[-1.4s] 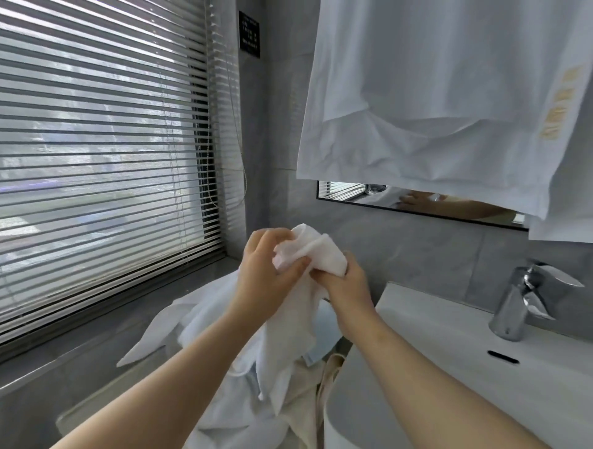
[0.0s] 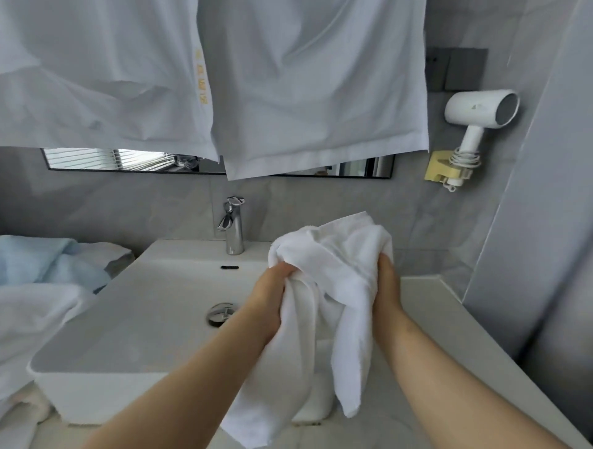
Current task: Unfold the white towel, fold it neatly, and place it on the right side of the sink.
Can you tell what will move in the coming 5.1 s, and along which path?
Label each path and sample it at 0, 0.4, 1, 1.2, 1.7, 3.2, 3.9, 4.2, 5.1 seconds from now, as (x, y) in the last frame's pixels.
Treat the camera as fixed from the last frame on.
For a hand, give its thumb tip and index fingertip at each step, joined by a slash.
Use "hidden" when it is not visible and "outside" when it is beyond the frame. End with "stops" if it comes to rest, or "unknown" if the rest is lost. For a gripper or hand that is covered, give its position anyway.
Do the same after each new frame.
white towel with gold hotel logo: (317, 310) (403, 379) outside outside outside outside outside (412, 445) (418, 433)
left hand: (303, 261)/(313, 270) (395, 324)/(408, 334) (433, 413)/(416, 387) (427, 445)/(406, 391) (419, 423)/(402, 394) (391, 376)/(387, 363) (406, 369)/(425, 385) (391, 384)/(384, 357) (402, 361)/(402, 334)

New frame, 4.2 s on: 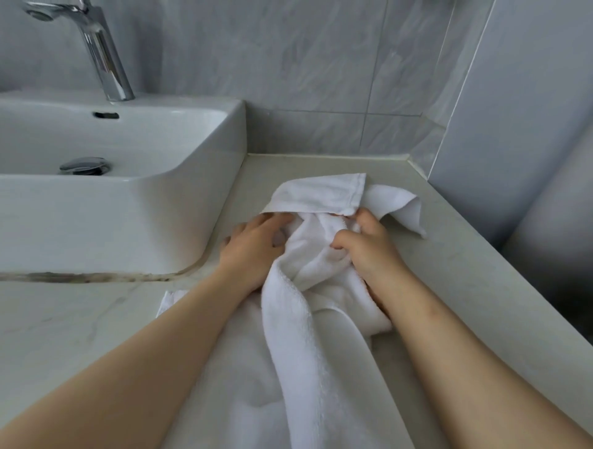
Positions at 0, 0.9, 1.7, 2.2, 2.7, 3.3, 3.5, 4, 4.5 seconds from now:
white towel with gold hotel logo: (301, 310) (320, 303) (319, 291) (322, 313) (329, 346) (299, 381) (310, 387) (361, 390) (346, 352)
left hand: (292, 243)/(293, 215) (317, 221)/(325, 191) (317, 223)/(317, 201) (316, 269)/(303, 231) (301, 277)/(292, 270) (206, 318)/(233, 270) (224, 305)/(247, 290) (326, 322)/(317, 283) (315, 274)/(318, 259)
right hand: (331, 240)/(328, 212) (403, 249)/(388, 239) (336, 252)/(333, 228) (380, 229)/(383, 216) (382, 275)/(374, 316) (361, 305)/(368, 331) (384, 299)/(373, 303) (423, 322)/(425, 273) (369, 279)/(376, 279)

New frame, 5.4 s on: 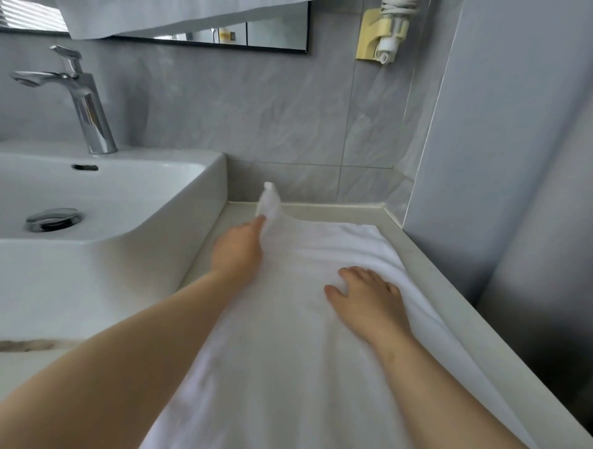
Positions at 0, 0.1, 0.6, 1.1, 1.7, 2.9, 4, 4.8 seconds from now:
white towel with gold hotel logo: (310, 333) (307, 334) (310, 337) (310, 336) (319, 368) outside outside (315, 406)
left hand: (251, 239)/(261, 216) (236, 231)/(242, 209) (292, 263)/(282, 243) (295, 260)/(282, 242) (298, 348)/(299, 308) outside (132, 427)/(113, 396) (199, 388)/(217, 348)
right hand: (329, 281)/(337, 270) (329, 280)/(338, 267) (336, 284)/(341, 262) (334, 285)/(341, 265) (349, 281)/(347, 279) outside outside (426, 404)/(414, 362)

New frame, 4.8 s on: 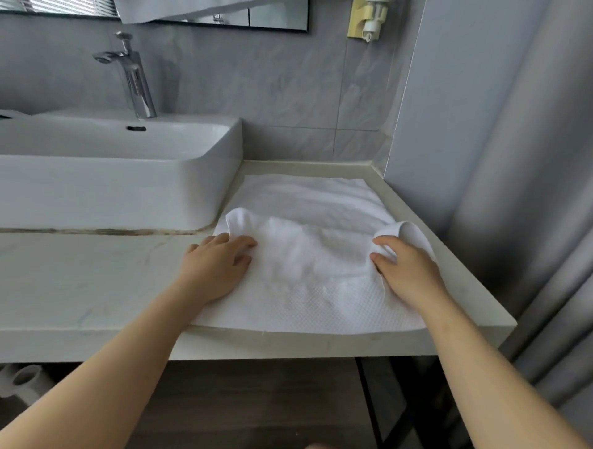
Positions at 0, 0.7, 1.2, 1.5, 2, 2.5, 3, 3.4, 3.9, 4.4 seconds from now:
white towel with gold hotel logo: (313, 257) (319, 269) (325, 253) (326, 243) (315, 233) (317, 254) (311, 259) (326, 248) (314, 244) (314, 242)
left hand: (247, 247)/(254, 231) (232, 254)/(243, 257) (233, 237)/(240, 226) (248, 206)/(237, 210) (256, 208)/(246, 209) (265, 209)/(259, 215) (249, 192)/(242, 192) (273, 172)/(273, 174) (255, 183)/(253, 185) (257, 181)/(252, 181)
right hand: (375, 250)/(372, 236) (406, 265)/(405, 239) (428, 256)/(428, 237) (410, 231)/(416, 232) (388, 223)/(391, 221) (369, 228)/(387, 234) (375, 199)/(377, 200) (390, 185)/(389, 184) (371, 189)/(372, 192) (363, 193)/(365, 190)

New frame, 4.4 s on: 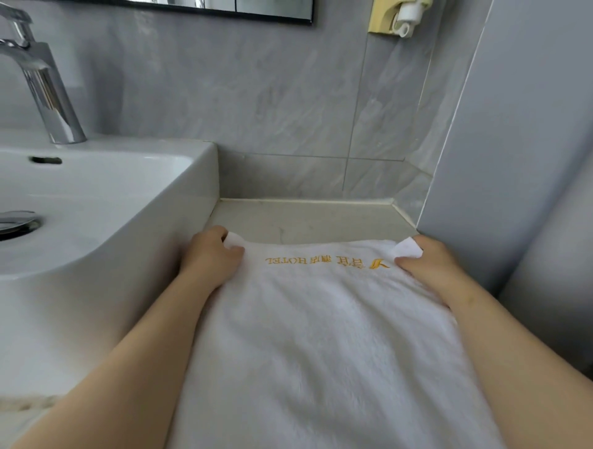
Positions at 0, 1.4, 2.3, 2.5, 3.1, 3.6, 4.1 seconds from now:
white towel with gold hotel logo: (326, 344) (360, 363) (330, 354) (331, 345) (334, 343) (344, 335) (339, 334)
left hand: (235, 243)/(228, 241) (225, 180)/(227, 181) (209, 253)/(219, 246) (211, 239)/(228, 228) (214, 251)/(231, 242) (229, 244)/(229, 243) (231, 237)/(232, 240)
right hand: (397, 260)/(400, 254) (486, 204)/(485, 206) (388, 242)/(392, 235) (400, 235)/(401, 235) (371, 235)/(368, 240) (393, 229)/(396, 225) (392, 230)/(397, 227)

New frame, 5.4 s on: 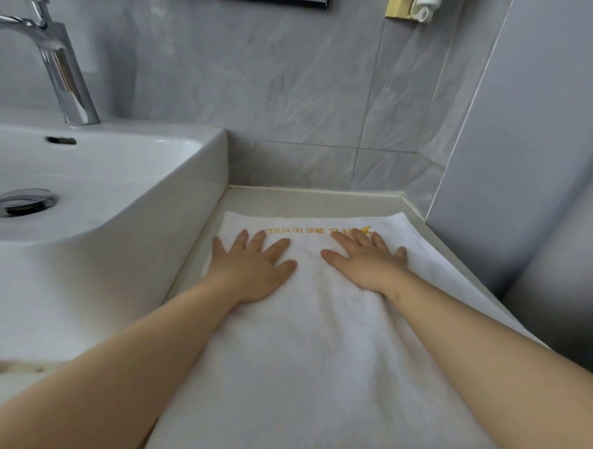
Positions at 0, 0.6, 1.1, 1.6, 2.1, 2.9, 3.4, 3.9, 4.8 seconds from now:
white towel with gold hotel logo: (320, 324) (338, 311) (341, 317) (336, 315) (331, 309) (342, 323) (341, 306) (346, 280) (364, 325)
left hand: (292, 258)/(286, 234) (321, 318)/(322, 281) (250, 320)/(247, 276) (299, 277)/(305, 241) (288, 271)/(275, 246) outside/(316, 340) (215, 347)/(237, 317) (190, 280)/(211, 254) (192, 247)/(195, 268)
right hand: (322, 249)/(332, 230) (333, 327)/(336, 288) (419, 341)/(445, 299) (363, 287)/(370, 252) (390, 273)/(414, 257) (367, 420)/(331, 395) (415, 367)/(385, 351) (505, 316)/(497, 318) (492, 297)/(499, 306)

